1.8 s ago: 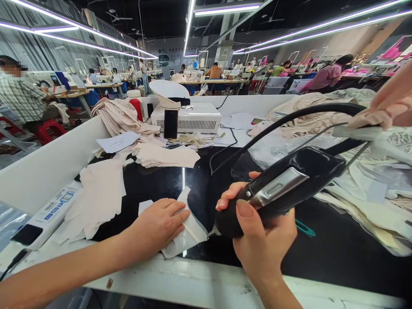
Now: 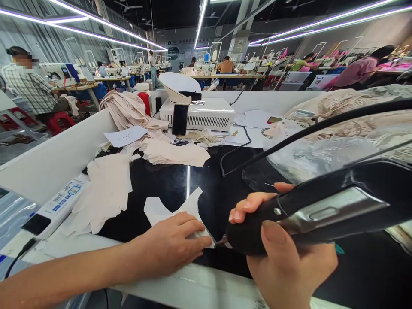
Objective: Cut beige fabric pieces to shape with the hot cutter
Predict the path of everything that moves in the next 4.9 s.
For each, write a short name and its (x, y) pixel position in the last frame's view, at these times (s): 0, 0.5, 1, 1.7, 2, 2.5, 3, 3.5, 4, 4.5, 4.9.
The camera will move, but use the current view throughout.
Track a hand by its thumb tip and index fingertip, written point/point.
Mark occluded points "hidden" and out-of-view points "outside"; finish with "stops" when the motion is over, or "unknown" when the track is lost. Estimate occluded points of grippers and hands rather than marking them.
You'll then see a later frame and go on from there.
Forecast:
black handheld hot cutter: (325, 209) (308, 204) (304, 187) (291, 184) (302, 190) (301, 193) (302, 192) (294, 184) (297, 193) (299, 196) (300, 196)
beige fabric piece: (185, 220) (185, 220) (187, 222) (185, 224) (185, 230) (191, 237) (191, 236) (190, 237) (195, 251) (183, 257) (183, 255)
left hand: (203, 250)/(211, 242) (199, 250)/(211, 243) (201, 247)/(212, 243) (201, 252)/(212, 246) (202, 260)/(214, 248) (199, 247)/(203, 238) (197, 250)/(204, 240) (197, 249)/(204, 240) (205, 285)/(209, 251) (187, 222)/(198, 227) (187, 228)/(195, 229)
right hand: (259, 209)/(276, 187) (261, 199)/(277, 181) (254, 192)/(269, 176) (242, 186)/(257, 170) (247, 195)/(259, 177) (245, 199)/(260, 179) (246, 198)/(260, 180) (245, 186)/(263, 172) (243, 196)/(256, 180) (247, 202)/(258, 182) (245, 203)/(258, 183)

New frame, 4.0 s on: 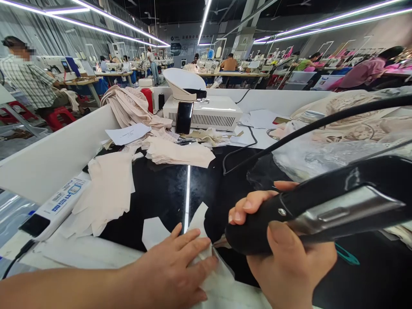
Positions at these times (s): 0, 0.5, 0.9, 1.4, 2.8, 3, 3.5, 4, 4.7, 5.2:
black handheld hot cutter: (330, 206) (328, 210) (332, 211) (334, 212) (329, 212) (336, 205) (311, 195) (298, 190) (290, 182) (280, 175)
beige fabric piece: (200, 256) (187, 262) (187, 260) (187, 260) (189, 266) stops
left hand: (210, 292)/(215, 257) (191, 225)/(202, 231) (192, 232)/(199, 232) (192, 235)/(202, 232) (196, 264)/(206, 247) (196, 263)/(205, 247) (197, 265)/(206, 248) (198, 264)/(207, 248) (198, 264)/(210, 247) (198, 262)/(209, 246)
right hand: (264, 206)/(275, 187) (268, 213)/(277, 190) (266, 214)/(276, 190) (267, 217)/(278, 191) (265, 214)/(278, 190) (269, 205)/(281, 186) (255, 192)/(272, 178) (246, 191)/(263, 175) (236, 179)/(255, 168) (234, 173)/(252, 162)

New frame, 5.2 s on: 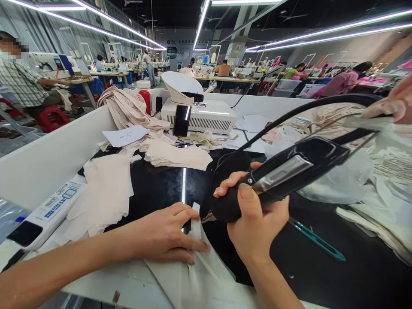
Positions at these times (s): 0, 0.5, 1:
black handheld hot cutter: (277, 179) (302, 168) (285, 163)
beige fabric piece: (191, 269) (185, 262) (190, 254)
left hand: (199, 267)/(209, 249) (192, 226)/(198, 222) (200, 234)/(197, 235)
right hand: (236, 178)/(252, 167) (264, 178)/(270, 170) (290, 232)/(288, 206)

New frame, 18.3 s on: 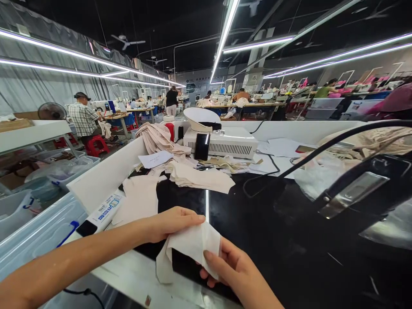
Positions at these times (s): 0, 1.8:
beige fabric piece: (190, 243) (208, 246)
left hand: (211, 220)/(198, 228) (201, 240)/(201, 248)

